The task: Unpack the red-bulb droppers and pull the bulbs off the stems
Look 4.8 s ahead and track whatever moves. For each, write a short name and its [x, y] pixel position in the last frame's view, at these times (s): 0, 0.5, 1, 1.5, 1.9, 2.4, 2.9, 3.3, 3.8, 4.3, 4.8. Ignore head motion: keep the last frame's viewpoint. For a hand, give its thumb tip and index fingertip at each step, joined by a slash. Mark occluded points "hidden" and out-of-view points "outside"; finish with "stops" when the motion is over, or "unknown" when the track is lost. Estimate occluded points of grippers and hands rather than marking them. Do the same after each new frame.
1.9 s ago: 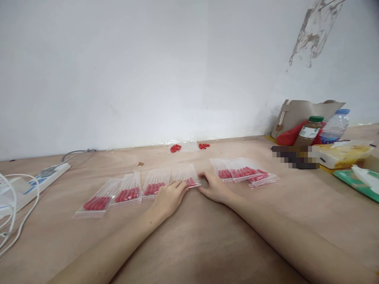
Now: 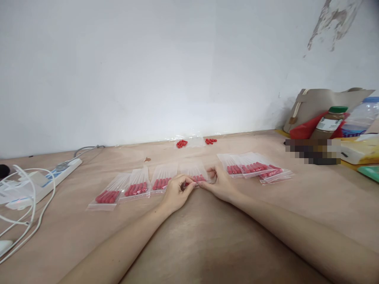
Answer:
clear zip bag of droppers: [194, 174] [193, 174] [194, 174] [191, 175] [192, 176] [191, 176] [194, 185] stops
left hand: [195, 183]/[195, 186] [192, 179]/[192, 183] [196, 184]/[197, 186] [197, 185]/[202, 181] [193, 183]/[197, 180] [195, 184]/[194, 187] [188, 185]/[191, 178] [185, 191]/[188, 178] [185, 190]/[186, 184] [186, 189]/[188, 185] [185, 187]/[186, 183]
right hand: [201, 182]/[205, 172] [198, 180]/[204, 169] [200, 180]/[201, 167] [198, 186]/[199, 170] [201, 188]/[201, 172] [202, 184]/[202, 185] [207, 184]/[204, 178] [208, 185]/[201, 180] [210, 187]/[202, 187] [203, 188]/[202, 182] [223, 161]/[224, 159]

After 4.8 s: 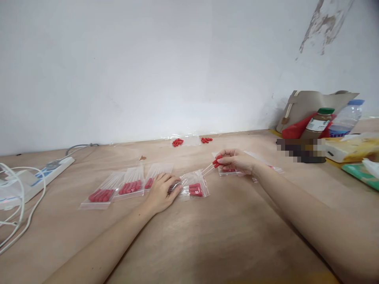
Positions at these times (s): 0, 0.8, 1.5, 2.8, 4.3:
left hand: [181, 186]/[182, 181] [179, 186]/[183, 181] [183, 193]/[190, 187] stops
right hand: [218, 160]/[219, 157] [214, 174]/[209, 175] [202, 191]/[196, 184] [216, 161]/[217, 158] [211, 174]/[206, 172]

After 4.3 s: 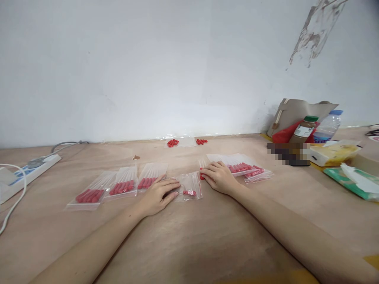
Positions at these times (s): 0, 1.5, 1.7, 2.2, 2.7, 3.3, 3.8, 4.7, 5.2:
clear zip bag of droppers: [186, 187] [181, 190] [182, 189] [183, 185] [186, 191] [186, 191] [186, 191] [182, 195] [179, 197]
bunch of red-bulb droppers: [202, 170] [203, 168] [203, 168] [203, 168] [202, 169] [202, 169] [202, 166] [189, 167] [198, 168]
red-bulb dropper: hidden [179, 166] [179, 166] [179, 166] [182, 166] [191, 168] [197, 169] hidden hidden
red-bulb dropper: [186, 192] [183, 196] [185, 192] [211, 153] hidden hidden hidden hidden hidden
left hand: [176, 193]/[182, 186] [177, 194]/[182, 186] [177, 194]/[181, 185] [176, 196]/[181, 184] [179, 170]/[178, 170] [186, 170]/[186, 165] [197, 169]/[195, 162] [176, 182]/[181, 181] [170, 180]/[169, 184]
right hand: [205, 175]/[200, 173] [190, 204]/[190, 199] [192, 194]/[193, 194] [219, 151]/[219, 151] [201, 177]/[200, 174] [205, 176]/[200, 174] [203, 186]/[199, 188] [190, 171]/[182, 169] [201, 174]/[195, 173]

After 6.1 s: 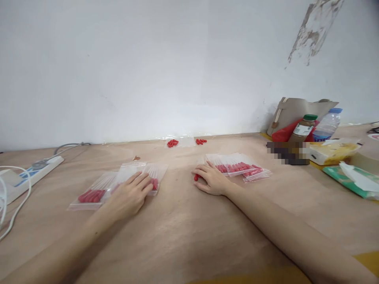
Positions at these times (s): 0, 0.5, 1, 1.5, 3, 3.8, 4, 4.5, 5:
clear zip bag of droppers: [153, 178] [170, 181] [169, 180] [171, 180] [176, 199] [178, 197] stops
bunch of red-bulb droppers: [197, 174] [199, 169] [203, 168] stops
left hand: [143, 195]/[155, 188] [182, 190]/[181, 190] [180, 189]/[180, 192] [181, 192]/[178, 194] [177, 196]/[179, 185] [177, 192]/[180, 183] [178, 193]/[179, 182] [178, 193]/[179, 181] [176, 192]/[179, 185]
right hand: [196, 183]/[192, 175] [199, 184]/[195, 180] [188, 189]/[182, 189] [185, 189]/[183, 191] [191, 191]/[191, 189] [187, 191]/[188, 184] [189, 188]/[188, 182] [188, 191]/[187, 186] [194, 182]/[199, 176]

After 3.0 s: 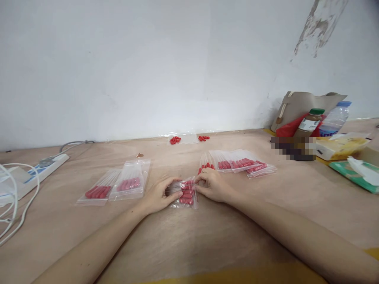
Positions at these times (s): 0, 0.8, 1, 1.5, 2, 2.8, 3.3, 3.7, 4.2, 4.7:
bunch of red-bulb droppers: hidden hidden hidden hidden [196, 177] [199, 168] [194, 165] [192, 168] stops
left hand: [181, 192]/[182, 181] [181, 188]/[183, 179] [182, 188]/[183, 178] [182, 189]/[183, 177] [180, 188]/[183, 181] [172, 184]/[175, 177] [169, 184]/[173, 176] [173, 187]/[179, 181] [175, 194]/[182, 184] [177, 196]/[183, 189]
right hand: [195, 187]/[195, 185] [191, 187]/[191, 180] [192, 183]/[192, 178] [192, 186]/[190, 182] [198, 178]/[203, 171] [197, 161]/[191, 160] [195, 176]/[190, 175] [197, 187]/[196, 189] [193, 197]/[189, 198] [193, 205]/[190, 199]

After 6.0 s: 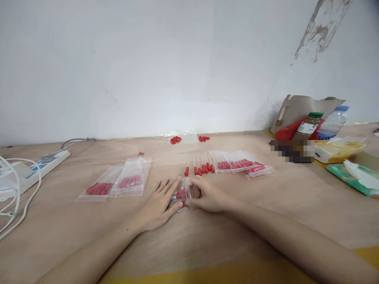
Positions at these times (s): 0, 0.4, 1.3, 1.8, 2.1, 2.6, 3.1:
clear zip bag of droppers: [179, 195] [178, 196] [175, 201] [174, 201] [174, 201] [174, 201] [177, 201]
bunch of red-bulb droppers: hidden hidden [217, 161] [197, 166] stops
left hand: [180, 204]/[181, 179] [182, 205]/[181, 177] [174, 188]/[173, 174] [192, 176]/[188, 167] [192, 176]/[189, 167] [181, 167]/[179, 158] [183, 210]/[186, 186]
right hand: [188, 202]/[188, 193] [189, 196]/[186, 195] [224, 154]/[223, 151] [199, 165]/[193, 163] [198, 167]/[191, 162] [206, 161]/[200, 158] [193, 205]/[191, 203]

